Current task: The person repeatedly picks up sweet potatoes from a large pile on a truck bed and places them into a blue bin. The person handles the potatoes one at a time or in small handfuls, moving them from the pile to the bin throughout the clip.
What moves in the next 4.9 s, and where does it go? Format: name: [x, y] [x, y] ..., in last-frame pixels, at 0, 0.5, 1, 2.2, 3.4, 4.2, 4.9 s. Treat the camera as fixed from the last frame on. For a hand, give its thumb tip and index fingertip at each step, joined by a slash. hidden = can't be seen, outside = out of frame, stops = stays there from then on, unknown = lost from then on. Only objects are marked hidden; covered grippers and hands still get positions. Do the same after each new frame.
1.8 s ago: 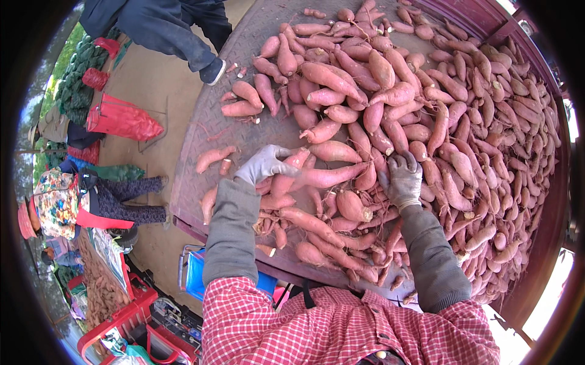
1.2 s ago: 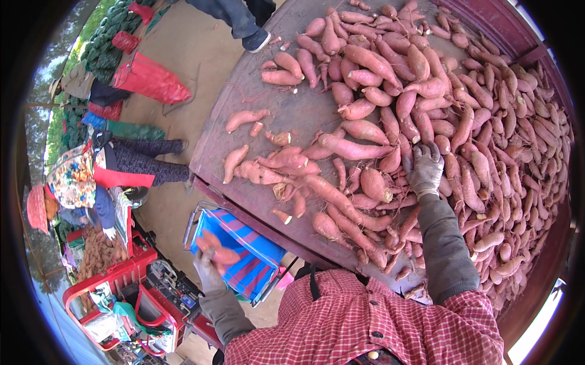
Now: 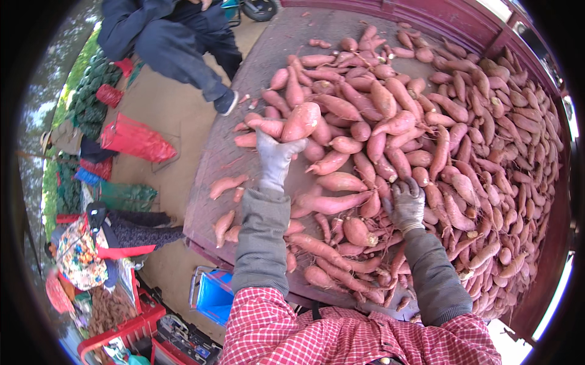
handful of sweet potatoes: [291, 124] [204, 290] hidden hidden hidden hidden hidden
handful of sweet potatoes: [260, 124] [260, 124] [260, 124] [260, 124] [258, 122] [204, 290] hidden
left hand: [305, 139]/[284, 125] [206, 301]/[189, 286] [261, 205]/[250, 197] [201, 229]/[216, 217] [296, 132]/[268, 117] [203, 314]/[195, 294] [299, 124]/[286, 118]

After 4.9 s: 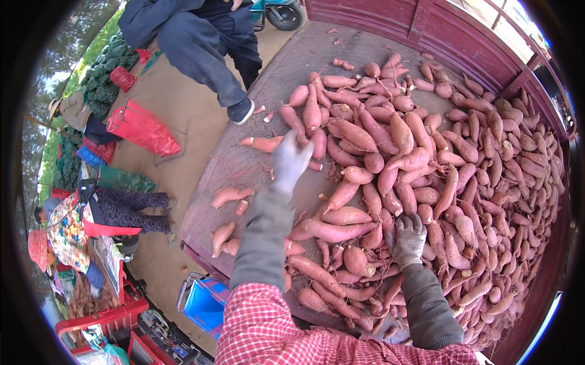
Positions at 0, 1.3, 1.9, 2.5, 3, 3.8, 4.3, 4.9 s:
pair of sweet potatoes: [302, 130] [305, 169] [202, 327] hidden hidden hidden hidden hidden
handful of sweet potatoes: hidden hidden [311, 137] [314, 134] [360, 110] [360, 209] [296, 316] [317, 316]
curved sweet potato: hidden hidden hidden [409, 170] [409, 170] [409, 170] [411, 167] [331, 241]
left hand: [311, 146]/[298, 137] [306, 185]/[311, 166] [210, 334]/[201, 323] [325, 150]/[306, 139] [363, 121]/[364, 111] [349, 213]/[359, 200] [267, 290]/[286, 270] [293, 305]/[304, 281]
right hand: [387, 233]/[399, 216] [387, 231]/[398, 214] [386, 226]/[397, 213] [385, 235]/[397, 218] [384, 236]/[397, 219] [383, 230]/[393, 218] [426, 192]/[442, 176] [342, 287]/[343, 261]

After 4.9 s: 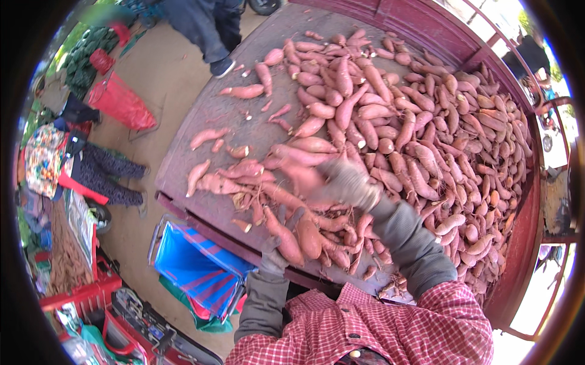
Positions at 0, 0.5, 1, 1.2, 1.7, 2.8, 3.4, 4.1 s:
handful of sweet potatoes: [292, 238] [201, 290] hidden hidden hidden hidden hidden hidden
curved sweet potato: [302, 175] [185, 272] hidden hidden hidden hidden hidden hidden
long tapered sweet potato: hidden hidden [374, 103] [377, 121] [300, 209] [284, 177] [278, 171] [200, 290]
plump sweet potato: hidden hidden hidden hidden hidden [325, 93] [318, 118] [193, 274]
left hand: [267, 228]/[278, 203] [181, 289]/[184, 273] [187, 268]/[193, 260] [210, 241]/[216, 230] [286, 205]/[302, 193] [264, 170]/[284, 159] [258, 169]/[282, 147] [185, 290]/[188, 279]
right hand: [315, 195]/[314, 174] [282, 213]/[280, 198] [360, 115]/[367, 111] [361, 135]/[363, 132] [354, 154]/[355, 146] [321, 119]/[329, 95] [314, 128]/[332, 104] [210, 264]/[193, 240]

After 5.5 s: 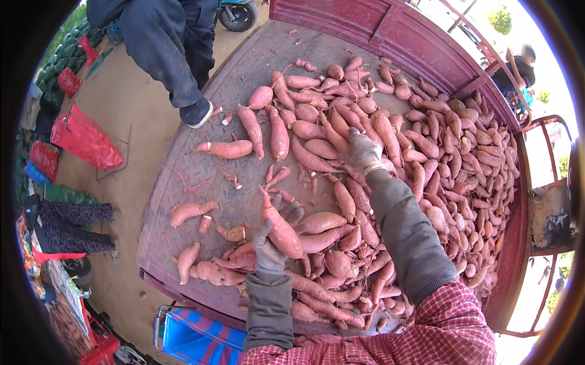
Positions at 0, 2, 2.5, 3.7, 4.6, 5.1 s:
tapered sweet potato: [282, 230] [266, 274] [222, 348] hidden hidden hidden
large sweet potato: hidden [252, 248] [218, 332] hidden hidden hidden
long pink sweet potato: [279, 135] [279, 135] [279, 135] [264, 145] [282, 199] [295, 215]
pointed sweet potato: hidden [304, 181] [304, 181] [317, 151] [311, 188] [332, 203]
pink sweet potato: hidden hidden hidden hidden [315, 141] [301, 203]
left hand: [264, 222]/[275, 197] [249, 282]/[253, 253] [208, 352]/[206, 346] [270, 160]/[266, 146] [275, 200]/[279, 171] [303, 201]/[294, 178]
right hand: [340, 155]/[352, 134] [298, 278]/[295, 260] [248, 327]/[243, 308] [313, 174]/[324, 166] [314, 152]/[321, 153] [381, 147]/[393, 138]

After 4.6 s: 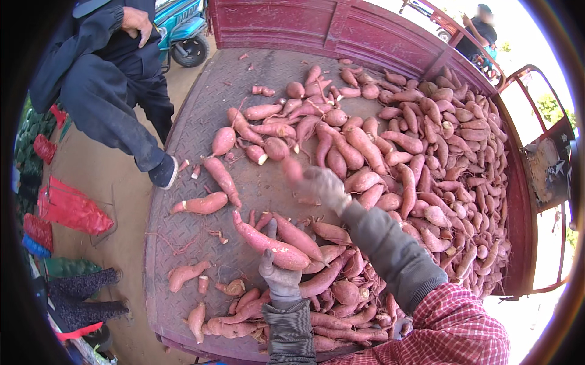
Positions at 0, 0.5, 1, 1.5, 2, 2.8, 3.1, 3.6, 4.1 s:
long pink sweet potato: [271, 248] [292, 260] [298, 256] hidden hidden hidden hidden hidden hidden
pointed sweet potato: [297, 237] [323, 246] [326, 243] hidden hidden outside outside hidden hidden
pink sweet potato: [293, 172] [293, 245] [285, 241] hidden hidden hidden hidden hidden hidden
thick sweet potato: [363, 146] [368, 142] [324, 146] [304, 166] [317, 244] outside outside hidden hidden
left hand: [264, 252]/[263, 216] [294, 245]/[280, 219] [296, 223]/[262, 216] [307, 222]/[282, 219] [405, 244]/[400, 227] [369, 332]/[340, 322] outside outside [337, 289]/[322, 261]
right hand: [295, 184]/[303, 182] [364, 158]/[375, 145] [344, 169]/[348, 155] [317, 192]/[328, 147] [395, 282]/[406, 233] outside outside [332, 260]/[319, 243] [317, 285]/[323, 262]

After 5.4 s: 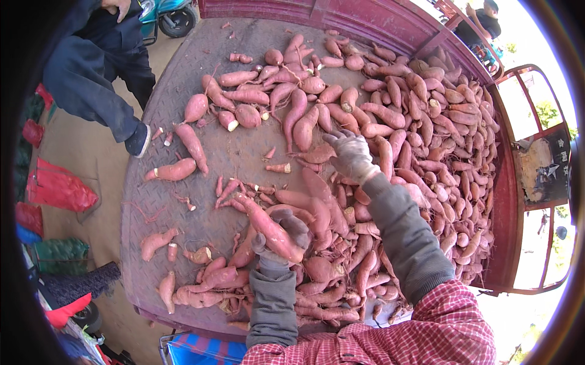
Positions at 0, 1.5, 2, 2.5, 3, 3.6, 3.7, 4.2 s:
long tapered sweet potato: [271, 230] [269, 241] [271, 230] [267, 267] outside hidden hidden hidden
oval sweet potato: hidden [286, 228] [287, 217] [289, 260] hidden hidden hidden hidden
thick sweet potato: hidden [301, 206] [303, 199] [287, 211] outside hidden hidden hidden
pale oval sweet potato: hidden hidden [330, 131] [275, 237] outside hidden hidden hidden
short sweet potato: hidden [316, 155] [316, 155] [316, 155] [316, 155] [316, 155] [304, 156] [287, 140]
left hand: [251, 233]/[284, 204] [305, 231]/[262, 209] [275, 212]/[268, 194] [249, 242]/[264, 222] outside [205, 277]/[196, 263] [235, 236]/[226, 220] [268, 190]/[255, 170]
right hand: [330, 152]/[326, 136] [343, 127]/[357, 110] [340, 145]/[350, 118] [290, 262]/[283, 201] outside [303, 174]/[302, 156] [313, 155]/[312, 134] [286, 157]/[299, 136]

